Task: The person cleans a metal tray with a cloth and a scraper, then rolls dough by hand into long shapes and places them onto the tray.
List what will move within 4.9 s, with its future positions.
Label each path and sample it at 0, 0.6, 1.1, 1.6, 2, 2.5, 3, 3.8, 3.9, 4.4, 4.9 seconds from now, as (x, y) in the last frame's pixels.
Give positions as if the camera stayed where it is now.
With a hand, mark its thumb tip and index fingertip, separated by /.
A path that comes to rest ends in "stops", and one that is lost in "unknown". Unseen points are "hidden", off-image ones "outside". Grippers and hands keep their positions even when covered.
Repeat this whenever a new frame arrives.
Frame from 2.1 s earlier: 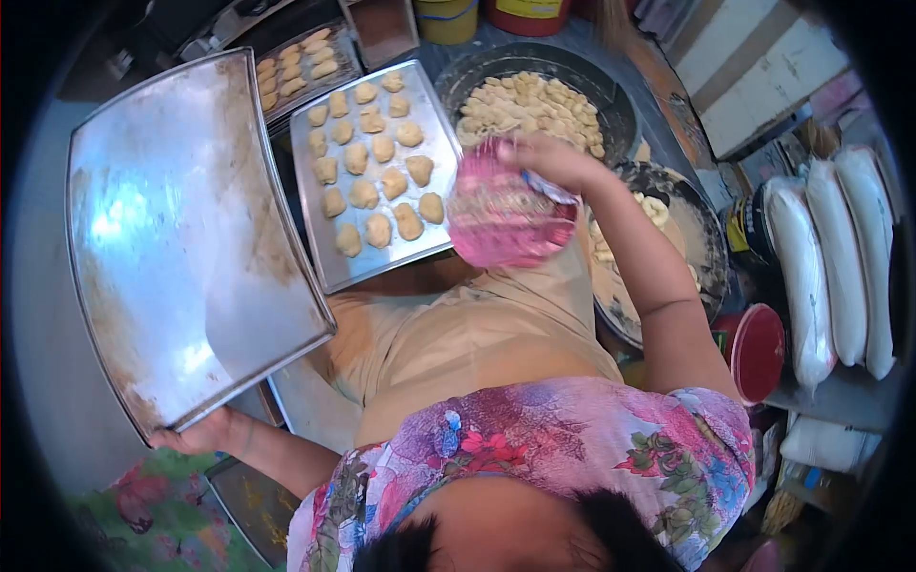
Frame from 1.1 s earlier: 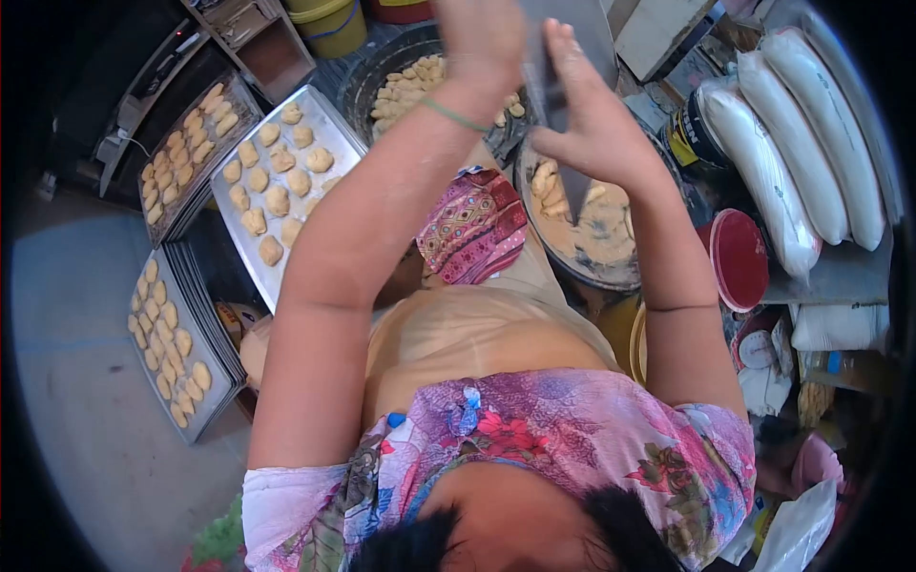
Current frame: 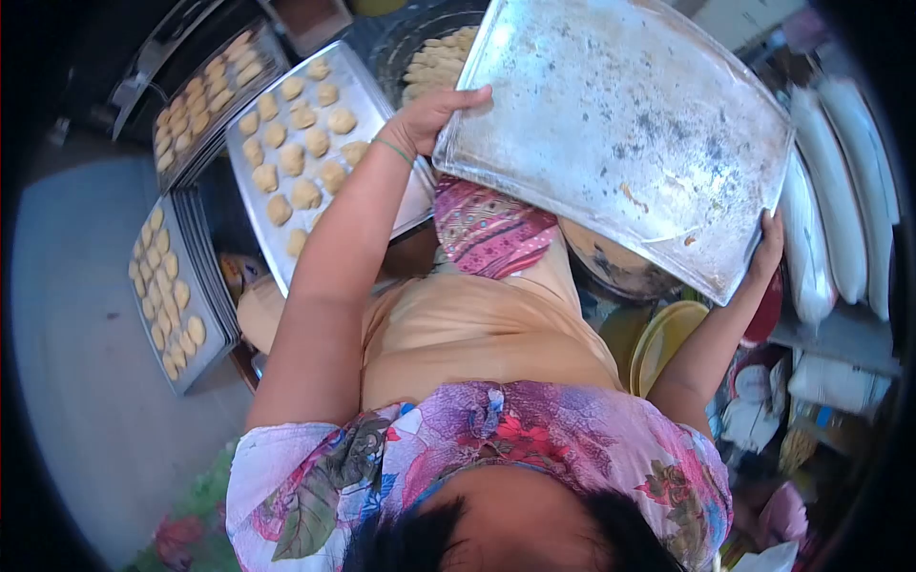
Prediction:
empty metal baking tray: (623, 143) (678, 246) (667, 250) (555, 181) (565, 174) (581, 164) (639, 165) (562, 173) (554, 174) (474, 170) (482, 110)
dark square scraper: hidden hidden hidden hidden (274, 264) (274, 264) (274, 264) (278, 275) (269, 289) (310, 192) (469, 165)
left hand: (484, 87)/(501, 95) (616, 221)/(617, 210) (615, 245)/(607, 218) (416, 267)/(429, 263) (361, 261)/(360, 261) (352, 274)/(354, 277) (298, 279)/(293, 289) (269, 270)/(264, 273) (259, 278)/(251, 281) (272, 189)/(281, 173) (434, 156)/(440, 150)
right hand: (766, 212)/(762, 189) (756, 320)/(750, 330) (734, 327)/(724, 333) (675, 188)/(673, 199) (680, 181)/(676, 191) (671, 165)/(671, 173) (676, 189)/(680, 200) (649, 169)/(649, 178) (650, 162)/(651, 170) (600, 116)/(615, 108) (488, 178)/(475, 151)

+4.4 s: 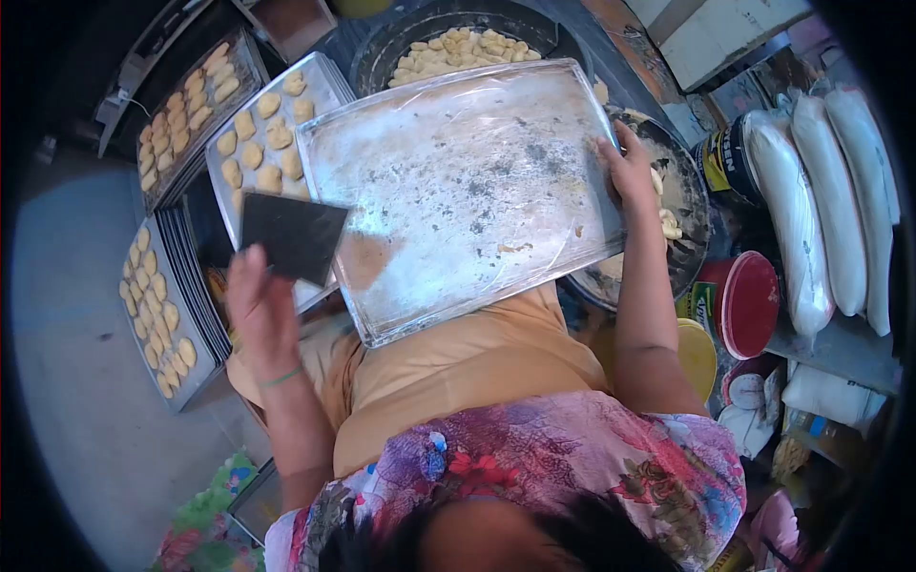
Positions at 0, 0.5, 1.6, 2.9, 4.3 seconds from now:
empty metal baking tray: (465, 193) (470, 152) (200, 230) (132, 441) (133, 425)
dark square scraper: (292, 237) (459, 208) (283, 155) (171, 382) (135, 473)
left hand: (250, 252)/(257, 233) (419, 207)/(426, 197) (214, 367)/(207, 323) (213, 504)/(196, 494) (233, 493)/(219, 483)
right hand: (600, 137)/(616, 125) (479, 235)/(464, 197) (302, 181)/(249, 152) (162, 386)/(151, 365) (146, 488)/(117, 457)

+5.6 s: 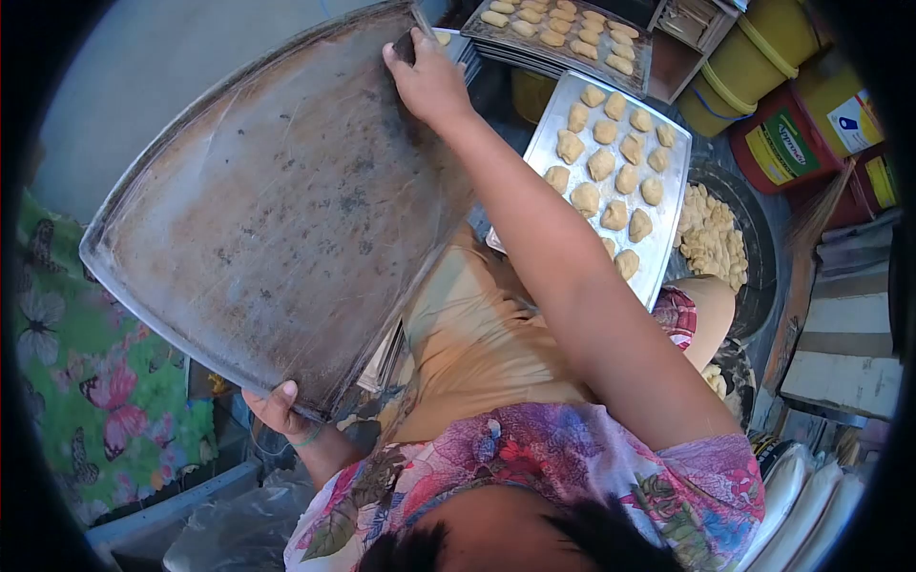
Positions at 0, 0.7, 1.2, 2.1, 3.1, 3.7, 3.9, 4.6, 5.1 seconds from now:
empty metal baking tray: (279, 214) (338, 199) (355, 192) (426, 187) (387, 155) (381, 141) (381, 146) (419, 179) (573, 196)
pink patterned cloth: (673, 317) (673, 317) (673, 317) (673, 317) hidden hidden hidden (619, 335) (560, 346)
dark square scraper: (406, 47) (563, 125) (661, 347) (616, 497) stops
left hand: (286, 388)/(258, 341) (267, 338)/(259, 302) (274, 337)/(273, 291) (283, 320)/(291, 259) (264, 304)/(274, 265) (258, 300)/(267, 267) (255, 302)/(262, 269) (292, 321)/(301, 261) (420, 285)/(439, 223)
right hand: (373, 65)/(401, 45) (552, 105)/(546, 107) (645, 304)/(646, 276) (669, 380)/(686, 358) (594, 332)/(595, 329) (554, 309)/(555, 308) (567, 311)/(567, 312) (614, 291)/(610, 291) (568, 411)/(573, 376)

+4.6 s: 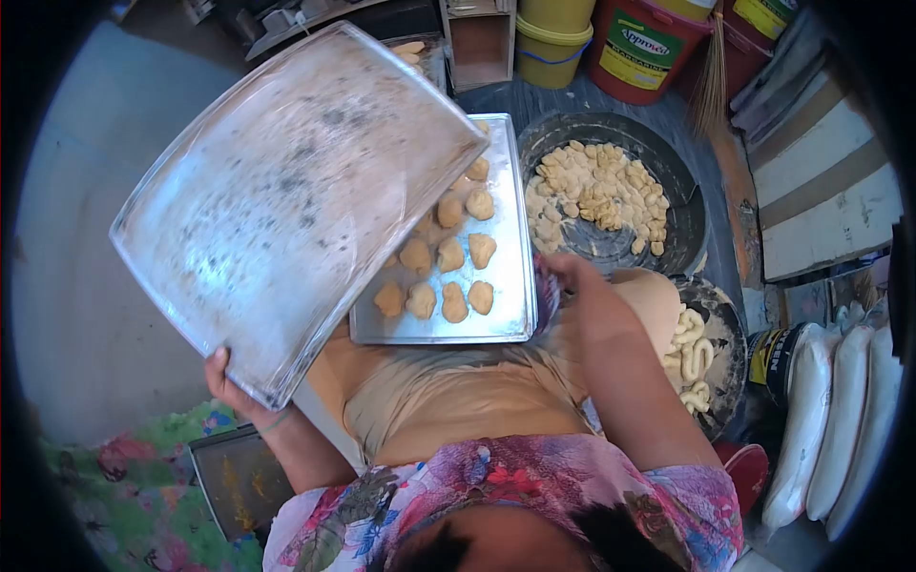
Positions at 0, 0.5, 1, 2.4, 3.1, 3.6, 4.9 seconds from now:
empty metal baking tray: (293, 207) (397, 153) (350, 177) (448, 154) (625, 193) (571, 142) (399, 130)
pink patterned cloth: (545, 293) (398, 229) (330, 338) (634, 108) (733, 208) (585, 222) (509, 310)
left hand: (219, 351)/(221, 306) (304, 278)/(309, 227) (261, 362)/(265, 303) (322, 212)/(336, 168) (493, 168)/(463, 111) (415, 147)/(465, 104) (216, 240)/(242, 155)
right hand: (535, 268)/(533, 270) (448, 316)/(426, 271) (342, 360)/(299, 333) (659, 93)/(648, 80) (741, 197)/(732, 182) (588, 238)/(614, 195) (507, 286)/(496, 270)

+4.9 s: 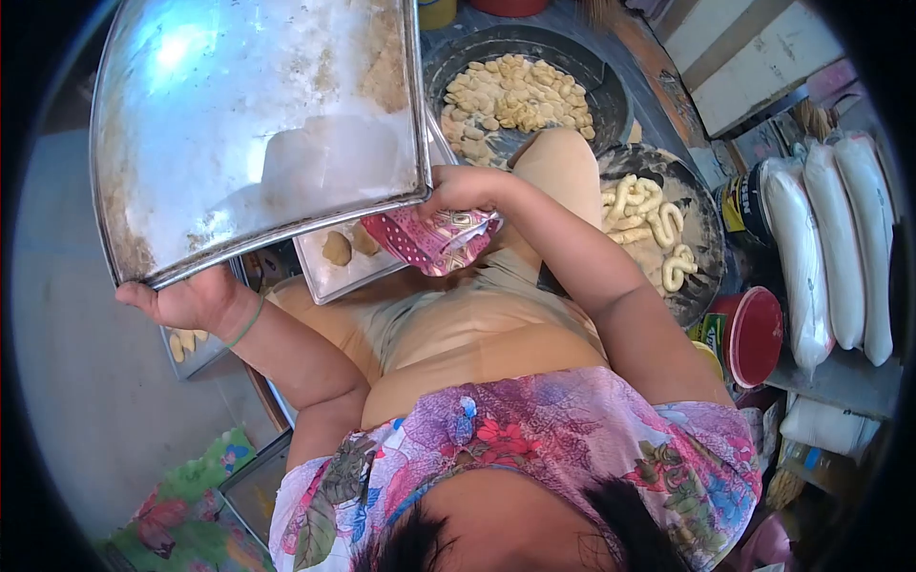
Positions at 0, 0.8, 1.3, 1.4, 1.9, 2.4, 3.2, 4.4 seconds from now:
empty metal baking tray: (258, 122) (565, 74) (742, 195) (741, 224) (691, 363) (677, 399) (703, 323) (703, 323)
pink patterned cloth: (434, 237) (429, 172) stops
dark square scraper: (551, 279) (551, 279) (551, 279) (551, 279) (551, 279) (551, 279) (556, 235) (222, 257)
left hand: (121, 290)/(127, 213) (330, 32)/outside (728, 270)/(771, 303) (709, 294)/(738, 321) (641, 341)/(657, 356) (619, 319)/(638, 319) (551, 229)/(566, 199) (212, 279)/(205, 277)
right hand: (416, 215)/(403, 205) (735, 118)/(752, 120) (835, 281)/(822, 231) (810, 315)/(800, 275) (699, 470)/(699, 460) (658, 501)/(650, 510) (611, 199)/(614, 188) (523, 136)/(521, 124)

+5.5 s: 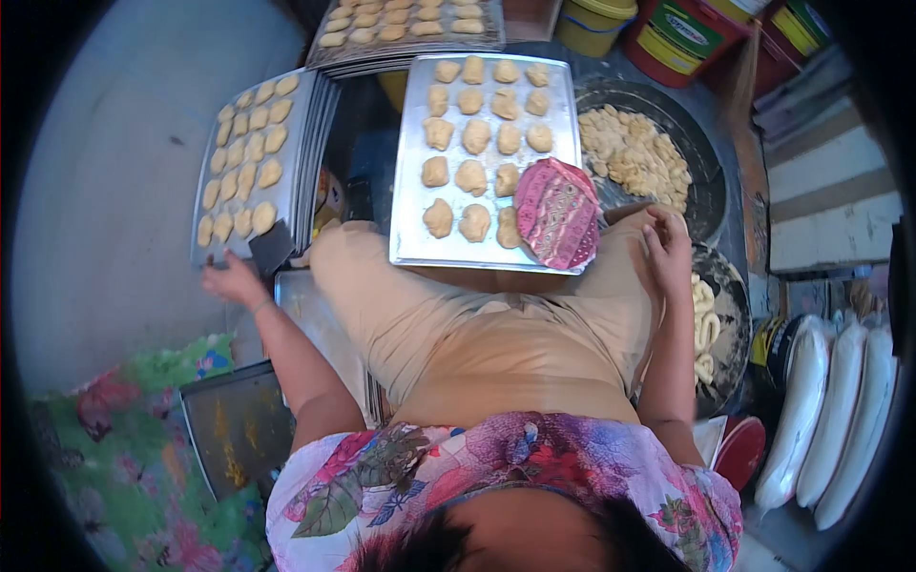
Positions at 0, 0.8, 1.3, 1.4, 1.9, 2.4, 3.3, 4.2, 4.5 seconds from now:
small dough piece: hidden (483, 68) (483, 68) (483, 68) (483, 68) (478, 75) (550, 47) (663, 123) hidden
small red wrapper scrap: hidden (499, 57) (499, 57) (499, 57) hidden hidden (545, 24) (375, 173) hidden
left hand: (227, 250)/(212, 258) (480, 66)/(476, 55) (515, 70)/(512, 50) (516, 75)/(514, 54) (513, 82)/(501, 68) (508, 84)/(499, 76) (514, 75)/(508, 55) (366, 173)/(362, 165) (341, 249)/(322, 220)
right hand: (648, 227)/(651, 212) (606, 127)/(597, 103) (630, 117)/(620, 101) (607, 87)/(603, 78) (492, 73)/(490, 64) (489, 87)/(480, 80) (560, 41)/(556, 43) (652, 142)/(658, 116) (588, 198)/(595, 181)

